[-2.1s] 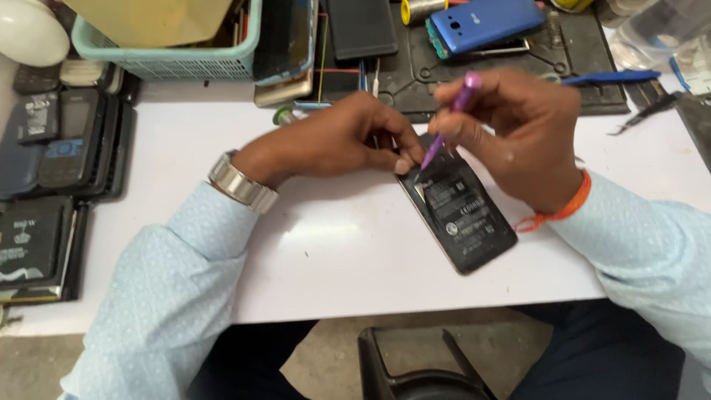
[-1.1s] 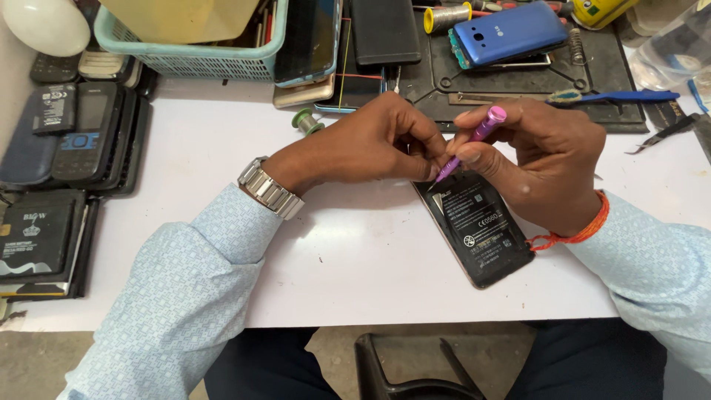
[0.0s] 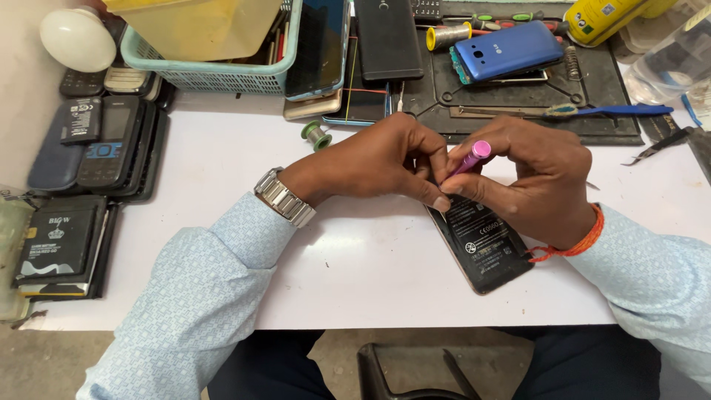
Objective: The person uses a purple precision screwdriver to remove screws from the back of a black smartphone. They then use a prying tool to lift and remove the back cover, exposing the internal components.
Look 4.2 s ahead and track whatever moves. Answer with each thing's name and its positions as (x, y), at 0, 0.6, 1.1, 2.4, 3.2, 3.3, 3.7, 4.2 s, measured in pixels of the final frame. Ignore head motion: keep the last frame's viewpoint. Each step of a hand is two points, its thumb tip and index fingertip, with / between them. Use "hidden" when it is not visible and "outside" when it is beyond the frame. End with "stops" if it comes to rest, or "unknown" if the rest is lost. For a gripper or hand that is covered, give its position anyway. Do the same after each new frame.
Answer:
purple precision screwdriver: (467, 163) (468, 161) (462, 158) (549, 106) (518, 128) (517, 127) (517, 138) (516, 132)
left hand: (444, 210)/(437, 195) (441, 207)/(442, 192) (449, 208)/(445, 192) (460, 182)/(474, 184) (457, 192)/(475, 193) (457, 194)/(475, 195) (457, 190)/(478, 191) (459, 185)/(480, 186)
right hand: (449, 182)/(461, 151) (452, 176)/(463, 139) (453, 181)/(470, 121) (552, 92)/(564, 60) (510, 121)/(525, 85) (508, 122)/(524, 87) (515, 131)/(517, 104) (506, 139)/(518, 104)

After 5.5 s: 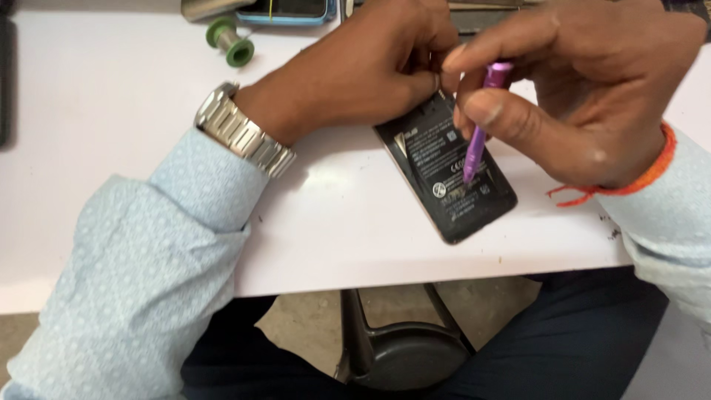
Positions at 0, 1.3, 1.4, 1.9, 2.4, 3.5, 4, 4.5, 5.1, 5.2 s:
purple precision screwdriver: (483, 124) (666, 95) (647, 97) (574, 137) (563, 146) (557, 168) (529, 185) (535, 184) (611, 147) (563, 175)
black smartphone with exposed battery: (442, 159) (471, 157) (480, 158) (480, 157) (470, 135) (469, 147) (467, 146) (462, 175) (446, 135) (447, 135)
left hand: (440, 83)/(444, 72) (552, 105)/(569, 91) (570, 97)/(580, 89) (543, 30)/(562, 20) outside (519, 34)/(515, 53) (515, 39)/(520, 47) (510, 106)/(534, 107) (535, 192)/(528, 197) (530, 207)/(526, 196)
right hand: (472, 98)/(465, 60) (664, 43)/outside (653, 66)/(652, 8) (578, 125)/(572, 80) (579, 133)/(572, 98) (581, 154)/(564, 132) (565, 180)/(568, 146) (581, 199)/(572, 183) (564, 215)/(550, 170) (548, 238)/(530, 166)

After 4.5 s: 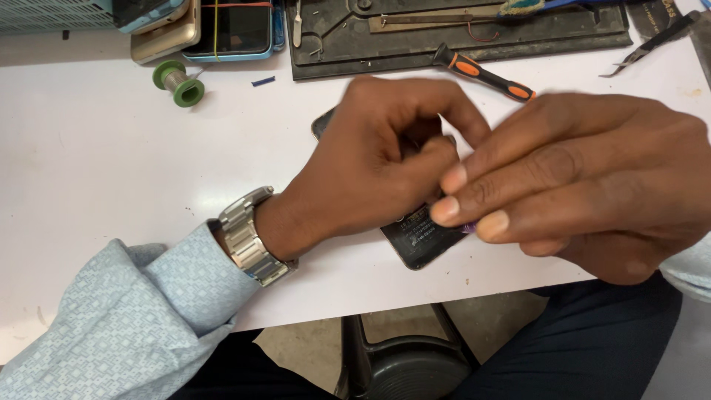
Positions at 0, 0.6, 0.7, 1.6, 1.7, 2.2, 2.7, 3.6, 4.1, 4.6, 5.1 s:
purple precision screwdriver: (469, 229) (529, 196) (499, 216) (524, 212) (535, 204) (528, 216) (513, 225) (501, 216) (507, 223) (523, 216) (586, 177)
black smartphone with exposed battery: (409, 217) (394, 177) (395, 178) (401, 182) (401, 181) (398, 183) (397, 187) stops
left hand: (448, 149)/(471, 149) (476, 232)/(473, 234) (472, 247)/(472, 233) (489, 249)/(490, 220) (486, 251)/(486, 224) (491, 263)/(491, 224) (478, 271)/(482, 234) (484, 281)/(467, 229) (472, 265)/(460, 247) (487, 263)/(485, 236) (473, 250)/(497, 222)
right hand: (513, 242)/(499, 229) (496, 260)/(474, 221) (492, 276)/(466, 210) (514, 267)/(501, 185) (514, 244)/(503, 179) (516, 266)/(526, 184) (512, 285)/(484, 203) (509, 270)/(519, 187) (502, 238)/(474, 193) (521, 215)/(487, 173) (579, 184)/(557, 123)

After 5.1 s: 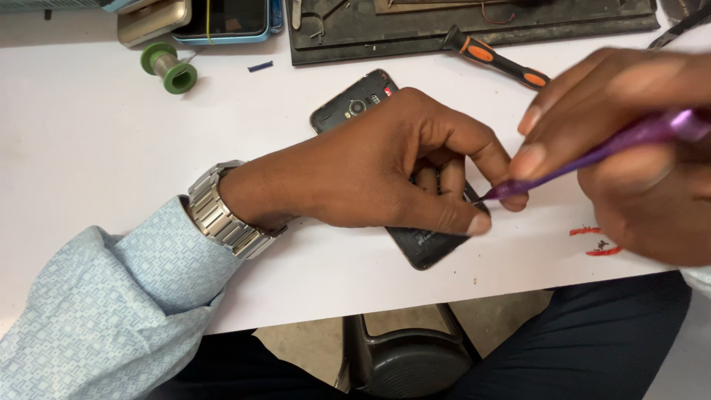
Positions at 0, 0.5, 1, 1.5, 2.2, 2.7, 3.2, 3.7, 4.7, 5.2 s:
purple precision screwdriver: (594, 156) (560, 99) (541, 84) (538, 74) (498, 135) (487, 148) (490, 147) (492, 148) (490, 143) (521, 118)
left hand: (476, 232)/(500, 205) (406, 86)/(434, 92) outside/(361, 5) outside (381, 58)/(389, 69) (383, 62)/(391, 73) stops
right hand: (587, 163)/(565, 99) (601, 83)/(575, 16) (575, 58)/(558, 17) (559, 46)/(568, 6) (518, 109)/(509, 61) (498, 123)/(486, 83) (505, 122)/(491, 77) (501, 129)/(496, 84) (499, 124)/(491, 83) (528, 79)/(521, 41)

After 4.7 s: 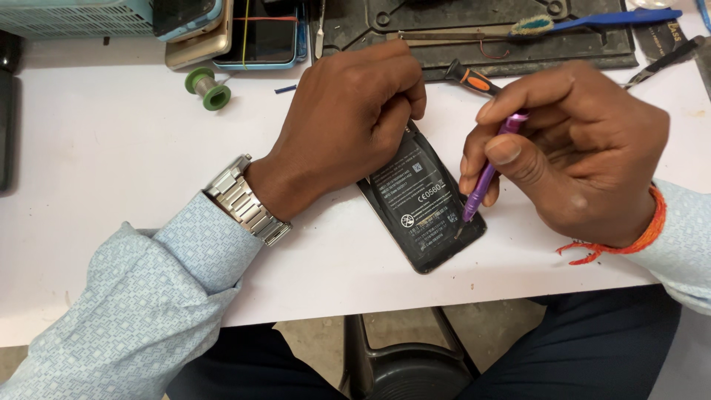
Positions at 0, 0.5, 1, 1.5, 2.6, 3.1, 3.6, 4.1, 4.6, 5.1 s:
purple precision screwdriver: (490, 169) (519, 147) (507, 121) (516, 200) (504, 221) (497, 235) (461, 235) (431, 224) (472, 215) (484, 223)
black smartphone with exposed battery: (413, 190) (413, 188) (410, 182) (410, 182) (413, 181) (412, 181) (410, 181) (400, 183) (402, 185) (408, 171)
left hand: (398, 96)/(404, 106) (398, 93)/(402, 104) (347, 22)/(374, 37) (354, 16)/(381, 27) (378, 24)/(398, 37) (375, 26)/(399, 39) (387, 41)/(405, 54) (394, 80)/(404, 96) (399, 77)/(402, 95) (412, 66)/(410, 82)
right hand: (498, 152)/(492, 115) (524, 113)/(519, 79) (512, 100)/(500, 68) (470, 200)/(451, 171) (494, 198)/(439, 191) (480, 212)/(431, 208) (468, 213)/(418, 201) (441, 207)/(408, 193) (440, 209)/(429, 189) (446, 242)/(438, 196)

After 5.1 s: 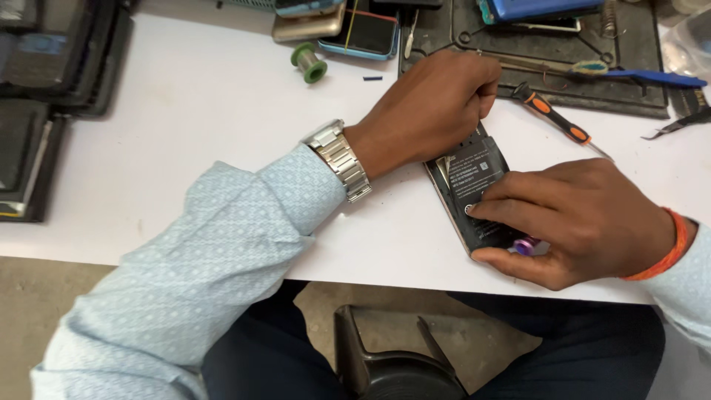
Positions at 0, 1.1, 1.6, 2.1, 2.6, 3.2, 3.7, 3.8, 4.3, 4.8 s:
purple precision screwdriver: (526, 244) (450, 167) (461, 172) (466, 179) (505, 141) (490, 153) (490, 113) (486, 135) (477, 180) (508, 160)
black smartphone with exposed battery: (472, 183) (446, 171) (460, 192) (460, 197) (464, 191) (455, 191) (447, 182) (447, 182) (447, 165) (460, 162)
left hand: (474, 92)/(469, 106) (453, 97)/(457, 107) (460, 132)/(473, 105) (456, 130)/(472, 110) (452, 111)/(469, 103) (456, 103)/(460, 100) (428, 12)/(427, 1) outside outside (372, 130)/(352, 101)
right hand: (485, 258)/(483, 214) (439, 179)/(463, 187) (448, 187)/(466, 191) (450, 194)/(464, 198) (464, 168)/(481, 170) (465, 207)/(481, 176) (440, 151)/(485, 117) (437, 183)/(490, 142) (443, 220)/(499, 197) (463, 212)/(511, 186)

